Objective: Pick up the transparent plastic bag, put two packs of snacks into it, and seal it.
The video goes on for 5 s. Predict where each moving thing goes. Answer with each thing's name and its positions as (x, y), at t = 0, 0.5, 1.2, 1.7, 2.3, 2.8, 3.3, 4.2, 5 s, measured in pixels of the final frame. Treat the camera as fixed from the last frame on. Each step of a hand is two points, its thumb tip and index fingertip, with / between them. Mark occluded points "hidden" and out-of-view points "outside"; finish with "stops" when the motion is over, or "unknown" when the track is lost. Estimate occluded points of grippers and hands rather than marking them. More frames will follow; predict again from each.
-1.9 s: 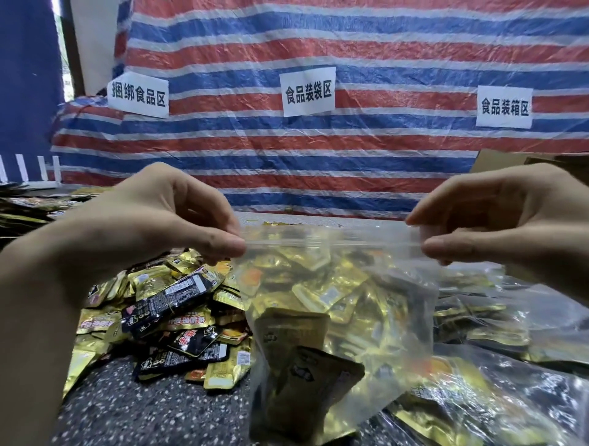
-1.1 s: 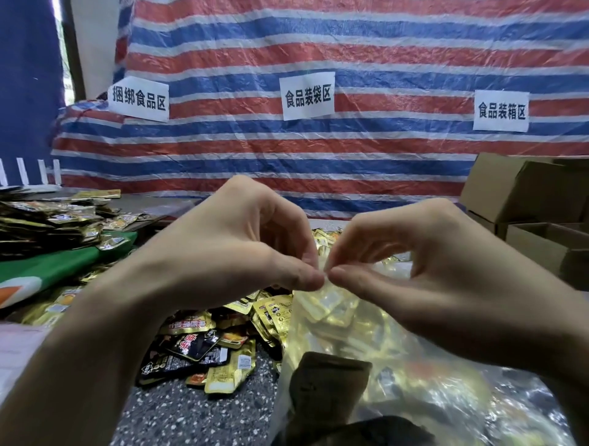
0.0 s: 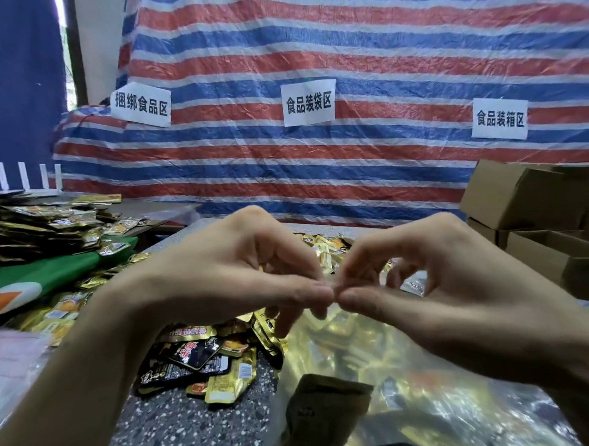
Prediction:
clear zip bag with two gold snack packs: (373, 382) (346, 367) (315, 356) (312, 354) (320, 340) (400, 181) (463, 311) (427, 348) (427, 348)
left hand: (331, 293)/(324, 310) (299, 281)/(296, 299) (256, 264)/(252, 277) (232, 242)/(228, 251) (273, 205)/(264, 224) (387, 103)/(388, 118) (453, 341)/(450, 350) (44, 397)/(27, 380) outside
right hand: (338, 299)/(324, 310) (344, 298)/(349, 315) (391, 294)/(376, 299) (405, 289)/(402, 300) (433, 269)/(443, 282) (490, 193)/(497, 239) (449, 222)/(458, 257) (300, 349)/(298, 351) (373, 320)/(372, 328)

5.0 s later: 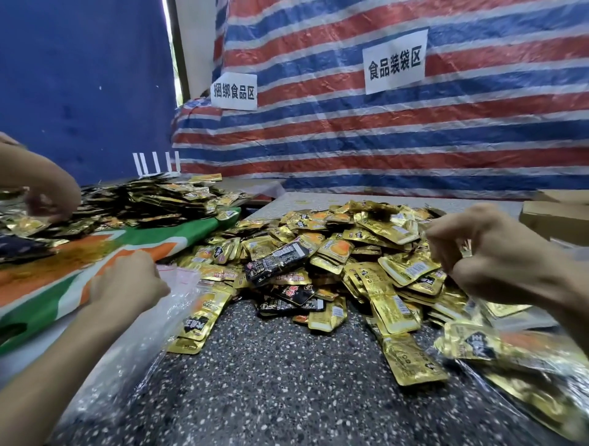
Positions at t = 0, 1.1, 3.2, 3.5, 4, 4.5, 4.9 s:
clear zip bag with red seal line: (138, 340) (392, 279) (476, 265) (441, 272) (445, 279) (463, 273) (467, 275)
gold snack pack: (411, 358) (411, 358) (395, 320) (377, 176) (428, 230) (453, 320) (453, 315)
gold snack pack: (387, 299) (387, 299) (387, 299) (387, 299) (387, 299) (387, 299) (390, 350)
left hand: (163, 286)/(160, 282) (434, 177)/(416, 221) (428, 314)/(424, 299) (379, 159)/(369, 165) (452, 188)/(426, 211) (410, 225)/(382, 243) (410, 334)/(384, 323)
right hand: (462, 269)/(460, 271) (425, 216)/(419, 243) (520, 221)/(508, 240) (482, 236)/(467, 252) (455, 212)/(438, 211) (502, 201)/(489, 204) (498, 208)/(485, 209)

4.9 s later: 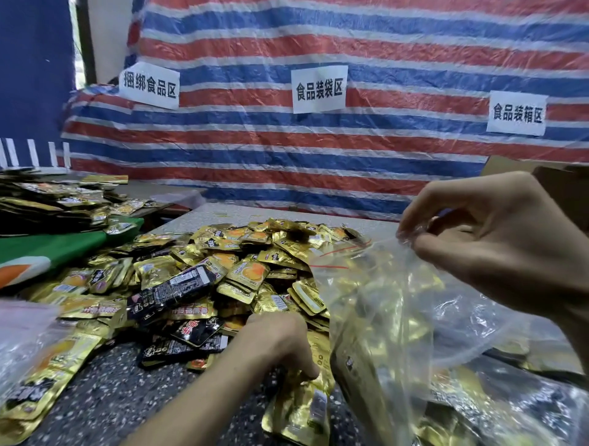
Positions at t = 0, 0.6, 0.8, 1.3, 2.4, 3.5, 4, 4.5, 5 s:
clear zip bag with red seal line: (377, 345) (375, 345) (367, 348) (365, 339) (335, 339) (317, 334) (341, 336) (337, 341) (330, 353)
gold snack pack: (361, 382) (371, 378) (368, 386) (359, 378) (328, 366) (300, 378) (330, 376) (333, 387) (325, 390)
gold snack pack: (302, 391) (273, 225) (282, 186) (379, 312) (336, 358) (305, 368) (334, 369) (336, 380) (327, 383)
left hand: (322, 372)/(297, 360) (273, 206)/(264, 197) (279, 170)/(271, 174) (373, 197)/(333, 269) (329, 272)/(308, 278) (261, 249)/(260, 243) (287, 259)/(277, 254) (310, 260)/(309, 258) (315, 261)/(311, 260)
right hand: (408, 244)/(395, 246) (394, 248)/(385, 253) (380, 252)/(365, 254) (371, 222)/(361, 217) (385, 310)/(390, 294) (402, 289)/(391, 268) (431, 274)/(429, 252) (322, 255)/(312, 219) (315, 256)/(310, 260)

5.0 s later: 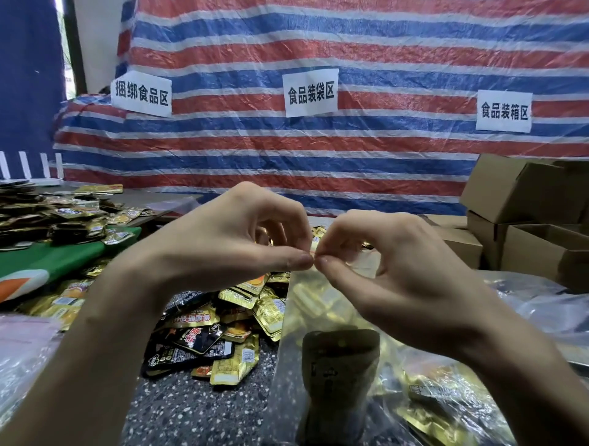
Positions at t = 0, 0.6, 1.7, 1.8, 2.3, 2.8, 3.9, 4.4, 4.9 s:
clear zip bag with red seal line: (336, 354) (341, 354) (322, 332) (321, 331) (306, 333) (315, 332) (315, 362) (311, 354) (333, 349)
gold snack pack: (338, 388) (342, 388) (305, 371) (305, 370) (291, 377) (299, 374) (310, 391) (315, 403) (328, 392)
gold snack pack: (341, 381) (345, 381) (308, 364) (308, 363) (294, 371) (301, 368) (317, 383) (321, 396) (331, 386)
left hand: (318, 265)/(314, 264) (320, 267)/(321, 276) (266, 245)/(271, 249) (272, 245)/(271, 248) (254, 246)/(260, 250) (255, 246)/(263, 243) (345, 285)/(353, 271) (369, 276)/(361, 258) (361, 255)/(358, 260)
right hand: (318, 260)/(313, 264) (323, 264)/(323, 272) (398, 274)/(387, 273) (403, 277)/(387, 270) (392, 280)/(381, 269) (396, 265)/(376, 260) (351, 274)/(344, 248) (367, 245)/(357, 226) (367, 258)/(360, 257)

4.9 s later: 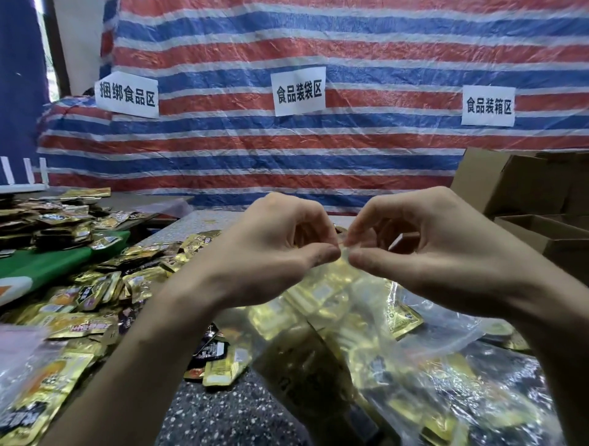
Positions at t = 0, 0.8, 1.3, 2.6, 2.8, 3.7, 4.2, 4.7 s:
clear zip bag with red seal line: (318, 345) (326, 332) (346, 336) (360, 339) (343, 343) (331, 347) (320, 360) (305, 350)
gold snack pack: (313, 386) (304, 379) (335, 385) (337, 383) (321, 381) (324, 384) (317, 391) (302, 396)
gold snack pack: (316, 380) (308, 373) (338, 379) (339, 377) (324, 375) (326, 378) (321, 383) (306, 389)
left hand: (343, 253)/(341, 257) (343, 253)/(340, 250) (325, 252)/(322, 261) (298, 270)/(294, 273) (306, 268)/(304, 273) (309, 265)/(309, 272) (313, 269)/(315, 286) (287, 248)/(281, 270)
right hand: (348, 255)/(341, 254) (343, 245)/(343, 251) (344, 254)/(349, 260) (345, 263)/(343, 267) (314, 271)/(322, 267) (317, 273)/(322, 277) (301, 272)/(310, 279) (351, 279)/(347, 279)

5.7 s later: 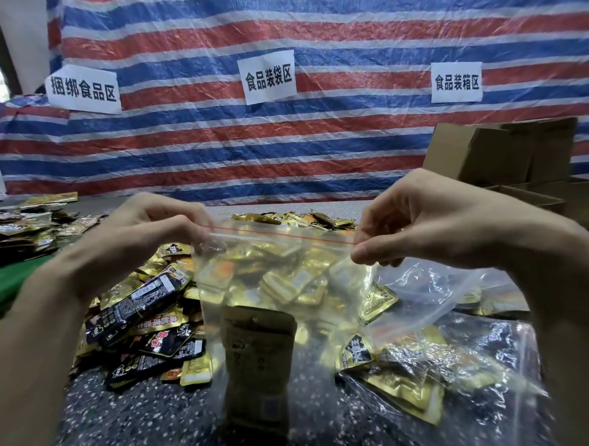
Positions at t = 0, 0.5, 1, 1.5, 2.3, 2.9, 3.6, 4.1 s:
clear zip bag with red seal line: (276, 326) (360, 296) (424, 153) (398, 242) (445, 228) stops
gold snack pack: (258, 370) (294, 338) (378, 198) hidden hidden hidden hidden hidden
gold snack pack: (260, 363) (297, 332) (383, 195) hidden hidden hidden hidden hidden
empty clear zip bag: hidden hidden hidden hidden outside outside outside (67, 248)
left hand: (205, 235)/(207, 246) (279, 242)/(289, 236) (385, 142)/(391, 138) (414, 260)/(376, 240) (238, 304)/(238, 288) outside outside (197, 217)/(207, 218)
right hand: (349, 259)/(355, 261) (367, 250)/(386, 249) (436, 190)/(429, 209) (423, 216)/(416, 236) (312, 242)/(311, 245) (303, 263)/(305, 265) (310, 262)/(312, 266) (293, 207)/(298, 267)

